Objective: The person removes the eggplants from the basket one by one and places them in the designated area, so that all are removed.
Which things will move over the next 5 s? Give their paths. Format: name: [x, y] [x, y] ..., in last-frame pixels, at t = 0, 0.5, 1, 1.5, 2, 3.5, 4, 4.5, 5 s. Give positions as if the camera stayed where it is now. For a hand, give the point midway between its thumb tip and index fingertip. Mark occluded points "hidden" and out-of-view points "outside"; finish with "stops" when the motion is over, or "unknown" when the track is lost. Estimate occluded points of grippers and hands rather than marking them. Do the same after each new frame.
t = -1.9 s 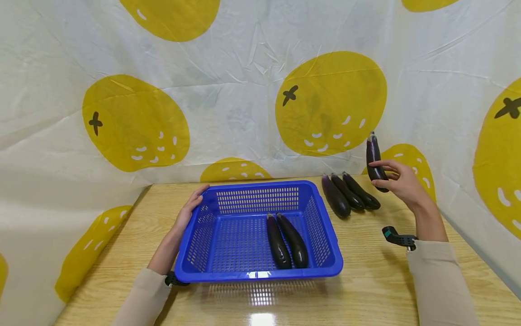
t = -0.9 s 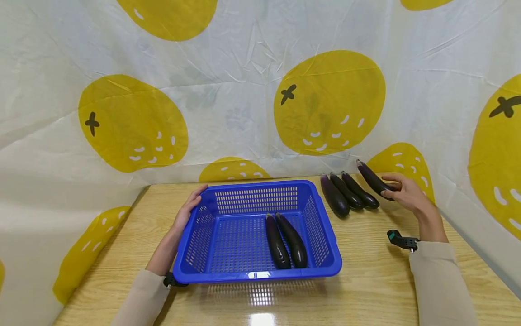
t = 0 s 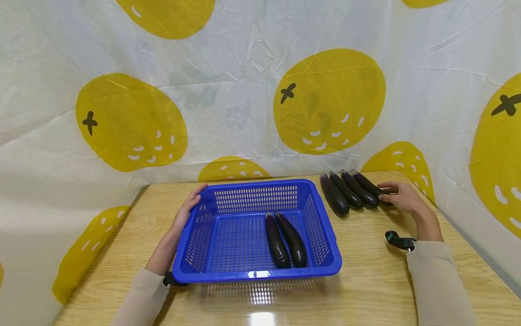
right hand: [385, 192] [384, 192] [384, 192] [384, 191] [386, 176] [285, 187] [270, 214] [270, 228] [268, 236]

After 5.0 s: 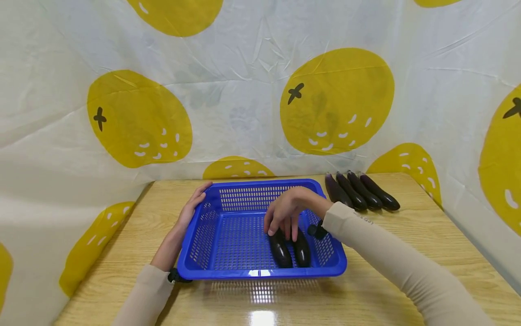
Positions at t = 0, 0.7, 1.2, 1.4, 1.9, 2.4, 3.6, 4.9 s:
dark purple eggplant: [278, 242] [273, 241] [270, 232] [269, 227] [271, 215] [278, 200] [316, 180] [349, 172]
right hand: [273, 236] [266, 239] [262, 230] [262, 226] [268, 217] [278, 201] [324, 176] [361, 167]

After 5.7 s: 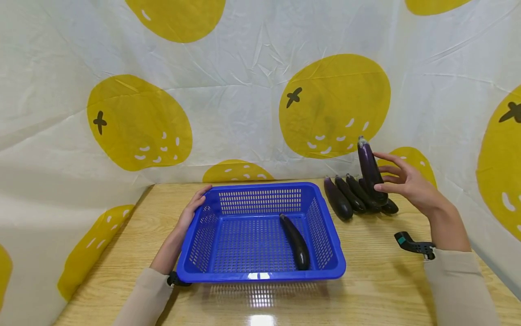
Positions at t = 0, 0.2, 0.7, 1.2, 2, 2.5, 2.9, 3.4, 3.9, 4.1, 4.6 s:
dark purple eggplant: [371, 173] [378, 173] [389, 176] [395, 183] [394, 193] [392, 197] stops
right hand: [382, 170] [388, 170] [398, 173] [402, 181] [402, 192] [404, 194] [405, 195] [404, 195] [403, 195] [404, 195] [405, 190]

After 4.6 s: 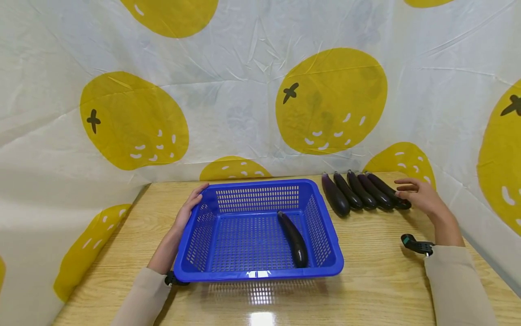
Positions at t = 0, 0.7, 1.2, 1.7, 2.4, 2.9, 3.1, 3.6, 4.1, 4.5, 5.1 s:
right hand: [402, 186] [395, 167] [389, 161] [371, 163] [322, 181] [286, 193] [281, 203] [287, 224] [285, 230] [282, 237] [279, 236]

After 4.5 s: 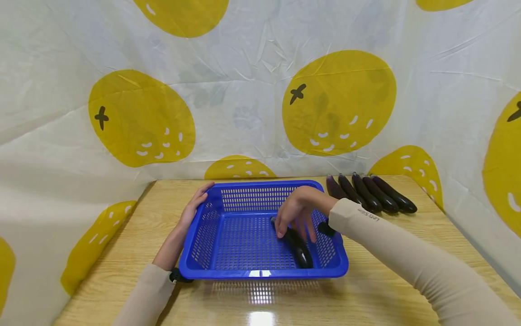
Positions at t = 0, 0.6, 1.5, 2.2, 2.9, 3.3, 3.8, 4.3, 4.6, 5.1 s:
dark purple eggplant: [295, 243] [289, 242] [274, 230] [273, 213] [288, 192] [300, 183] [313, 177] [324, 173] [330, 172] [341, 166]
right hand: [285, 239] [282, 237] [276, 221] [277, 205] [294, 189] [308, 182] [323, 177] [331, 176] [334, 177] [349, 166]

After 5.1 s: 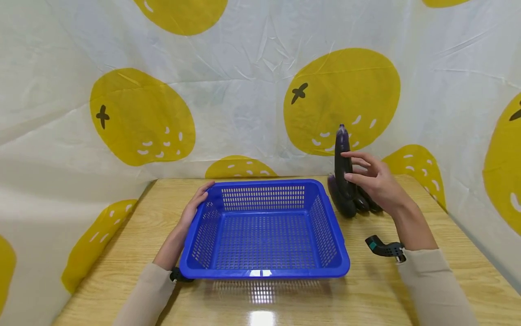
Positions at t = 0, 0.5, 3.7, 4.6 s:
dark purple eggplant: [343, 165] [352, 161] [407, 190] [408, 192]
right hand: [351, 166] [360, 165] [428, 195] [431, 196]

